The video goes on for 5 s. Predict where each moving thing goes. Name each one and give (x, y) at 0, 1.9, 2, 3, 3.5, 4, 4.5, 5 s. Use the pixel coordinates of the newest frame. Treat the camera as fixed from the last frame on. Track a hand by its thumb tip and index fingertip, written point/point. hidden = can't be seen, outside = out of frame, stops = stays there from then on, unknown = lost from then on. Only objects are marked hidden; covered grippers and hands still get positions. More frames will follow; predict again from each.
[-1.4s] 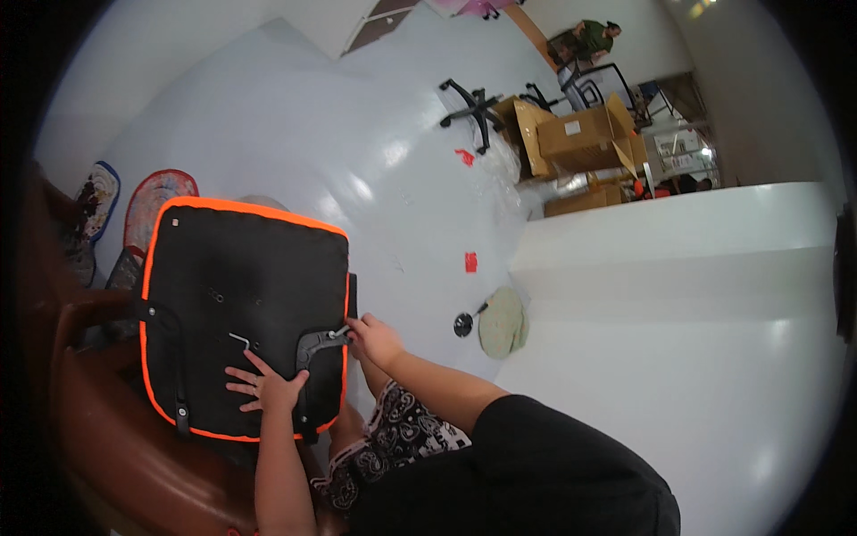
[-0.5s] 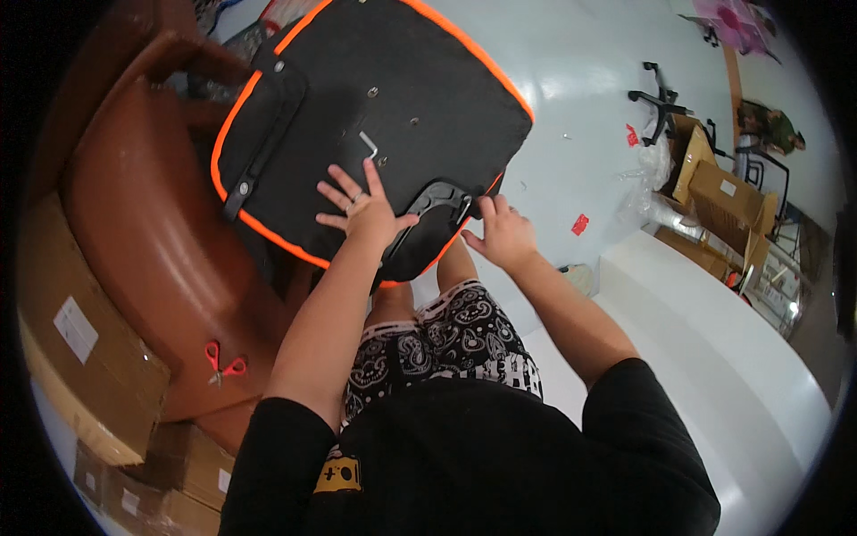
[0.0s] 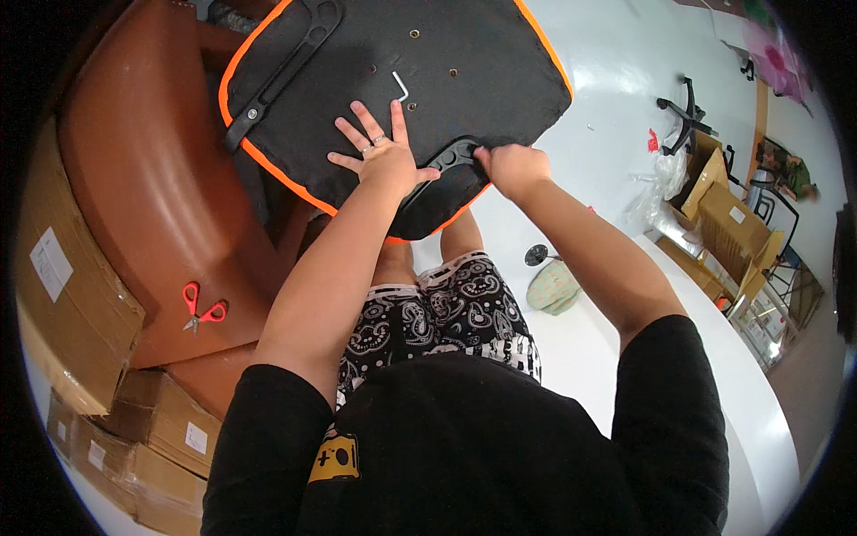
silver hex key: hidden hidden hidden (413, 226) (428, 260) (426, 267) (430, 262) (434, 256)
black and orange chair seat with armrests: (398, 91) (368, 125) (371, 124) (374, 176) (355, 211) (384, 213) (399, 212) (404, 203)
silver bolt: hidden hidden hidden (411, 230) (419, 261) (420, 273) (430, 297) (434, 268)
left hand: (436, 175)/(392, 102) (448, 204)/(436, 191) (450, 202)/(435, 190) (432, 242)/(419, 235) (439, 275)/(430, 267) (440, 275)/(433, 261) (451, 282)/(445, 268) (455, 271)/(452, 261)
right hand: (476, 155)/(502, 168) (413, 212)/(402, 196) (415, 209)/(404, 203) (414, 227)/(412, 224) (439, 258)/(420, 265) (445, 260)/(421, 276) (412, 291)/(407, 289) (424, 268)/(426, 252)

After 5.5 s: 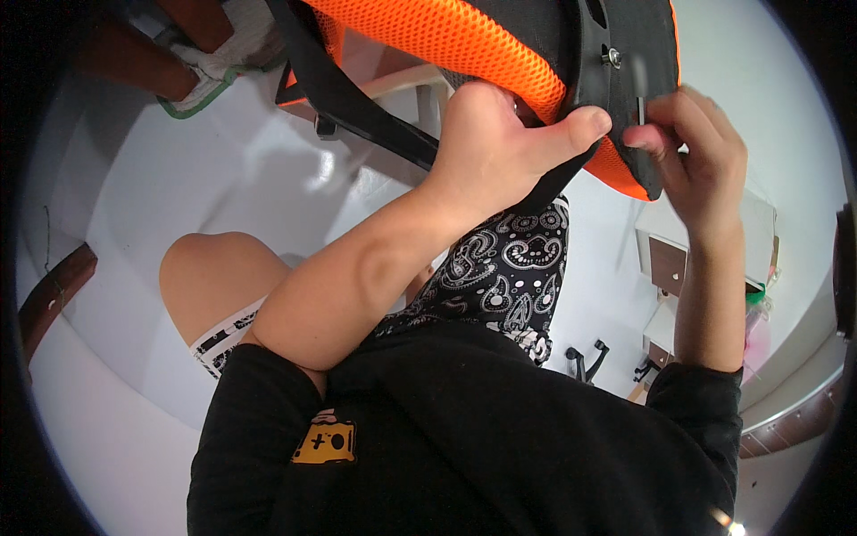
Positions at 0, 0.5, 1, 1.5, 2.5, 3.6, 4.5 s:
silver hex key: (640, 110) (646, 79) (650, 53) (657, 96) (652, 84) (668, 63) (657, 101)
black and orange chair seat with armrests: (522, 47) (546, 34) (565, 40) (573, 34) (616, 28) (585, 33) (550, 22)
silver bolt: (612, 56) (617, 56) (621, 55) (630, 59) (614, 65) (617, 60) (623, 53)
left hand: (585, 126)/(573, 112) (602, 110)/(580, 119) (616, 120)/(586, 137) (619, 116)/(608, 113) (603, 131)/(598, 107) (594, 128)/(577, 101) (597, 107)/(580, 83)
right hand: (624, 136)/(655, 117) (579, 12)/(592, 4) (649, 44)/(655, 40) (644, 130)/(668, 120) (656, 108)/(663, 108) (698, 76)/(689, 76) (673, 126)/(669, 93)

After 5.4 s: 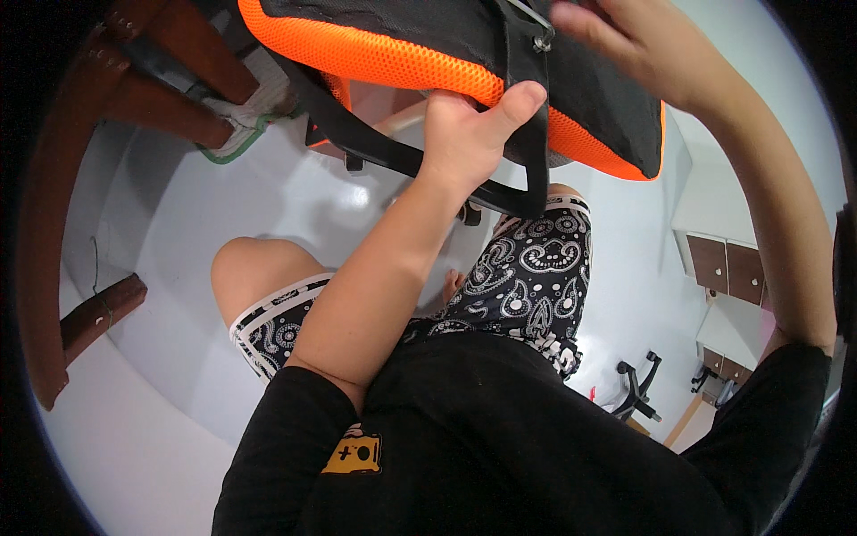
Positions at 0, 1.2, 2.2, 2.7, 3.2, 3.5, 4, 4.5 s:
silver hex key: (533, 15) hidden (540, 12) hidden hidden hidden (499, 55) hidden
black and orange chair seat with armrests: (475, 38) (458, 6) (471, 26) (465, 29) (450, 32) outside outside outside
silver bolt: (541, 44) (524, 40) (541, 40) (536, 42) (522, 38) (501, 52) (494, 46) (490, 42)
left hand: (538, 88)/(519, 65) (523, 92)/(505, 58) (535, 88)/(515, 57) (535, 85)/(517, 51) (520, 84)/(505, 55) (502, 100)/(478, 56) (453, 115)/(438, 78) (352, 192)/(343, 172)
right hand: (546, 22)/(565, 26) (574, 77)/(570, 47) (555, 46)/outside (537, 46)/(570, 40) outside/(577, 7) (506, 56)/(537, 52) (478, 51)/(512, 71) (502, 11)/(506, 15)

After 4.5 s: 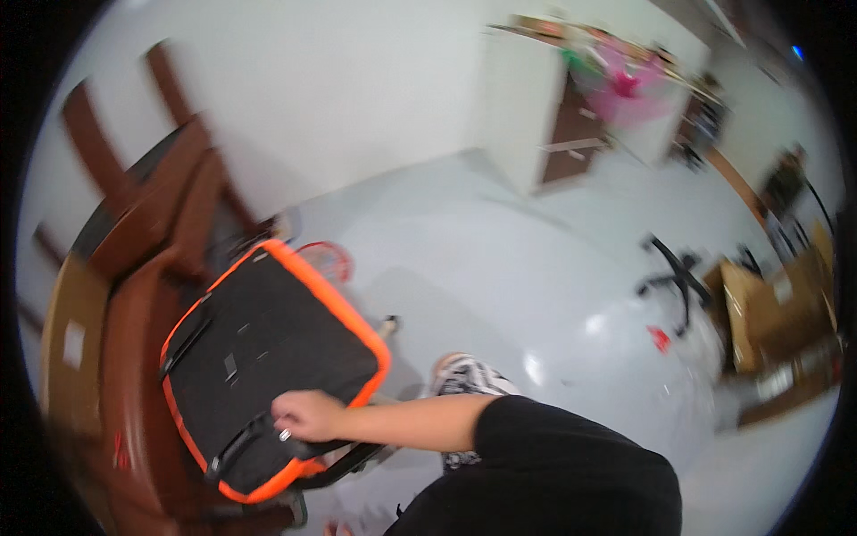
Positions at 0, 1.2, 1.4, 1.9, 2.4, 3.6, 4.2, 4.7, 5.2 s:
silver hex key: hidden hidden hidden hidden (309, 379) hidden (282, 421) (286, 419) (291, 417)
black and orange chair seat with armrests: (268, 362) (268, 362) (268, 362) (268, 362) (268, 362) (255, 352) (251, 351) (250, 351) (244, 362)
silver bolt: (284, 435) (284, 435) (284, 435) (284, 435) (284, 435) (284, 403) hidden hidden (282, 405)
left hand: (352, 493)/(341, 487) outside outside outside (318, 517)/(291, 509) (296, 431)/(296, 420) (293, 427)/(293, 428) stops
right hand: (280, 423)/(283, 415) (457, 382)/(462, 378) (452, 380)/(457, 377) (421, 372)/(426, 367) (314, 375)/(307, 373) (288, 408)/(286, 398) (281, 415)/(281, 399) (269, 405)/(265, 401) (291, 402)/(297, 386)

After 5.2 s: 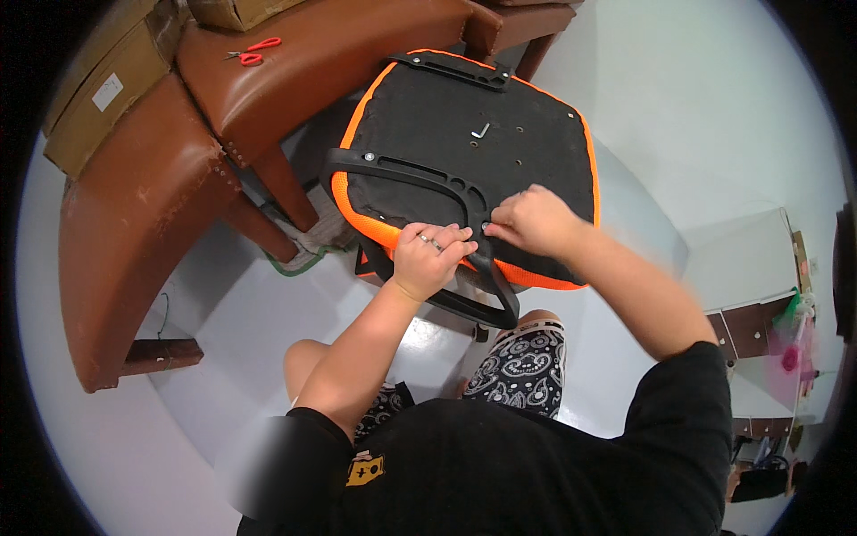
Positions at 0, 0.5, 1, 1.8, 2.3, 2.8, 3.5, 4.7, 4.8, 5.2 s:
silver hex key: (475, 240) (479, 242) (476, 239) (498, 222) (501, 219) (503, 216) hidden hidden hidden hidden
black and orange chair seat with armrests: (471, 158) (466, 156) (465, 166) (462, 168) (459, 169) (456, 172) (461, 161) (457, 169) (455, 176) (447, 184)
left hand: (464, 248)/(467, 248) (461, 247)/(466, 246) (462, 245)/(465, 244) (470, 246)/(479, 241) (461, 242)/(471, 234) (469, 251)/(473, 248) (456, 279)/(447, 271) (488, 247)/(465, 235) (493, 246)/(473, 231) (497, 256)/(486, 234)
right hand: (492, 233)/(510, 229) (490, 239)/(503, 229) (488, 231)/(486, 224) (500, 228)/(508, 231) (476, 229)/(491, 207) (510, 206)/(507, 205) (533, 199)/(536, 195) (494, 228)/(514, 231) (496, 230)/(512, 226) (502, 230)/(511, 224)

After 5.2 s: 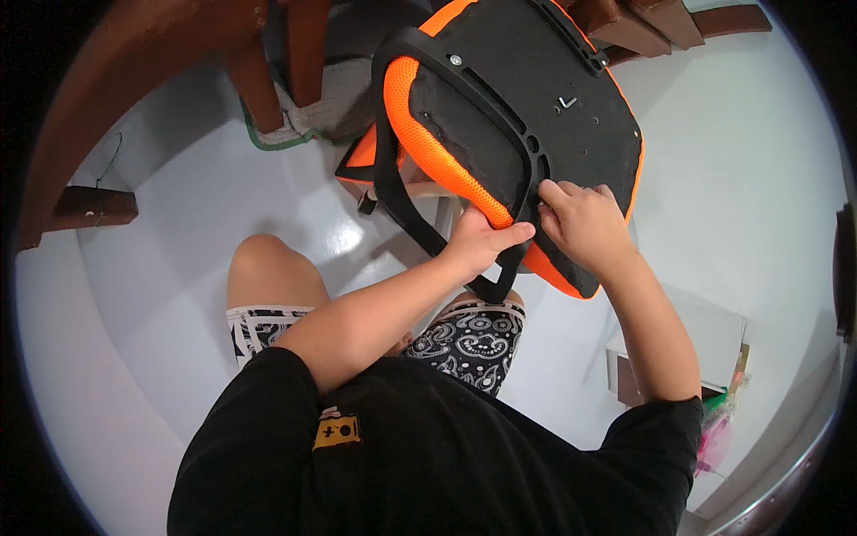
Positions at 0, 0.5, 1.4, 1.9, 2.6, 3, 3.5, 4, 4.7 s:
black and orange chair seat with armrests: (529, 127) (508, 127) (505, 155) (511, 161) stops
right hand: (548, 205)/(558, 203) (543, 204)/(555, 198) (571, 205)/(561, 196) (577, 200)/(563, 192) (577, 200)/(564, 194) (578, 191)/(563, 189) (573, 209)/(578, 207) (563, 231)/(569, 207) (539, 223)/(557, 196)

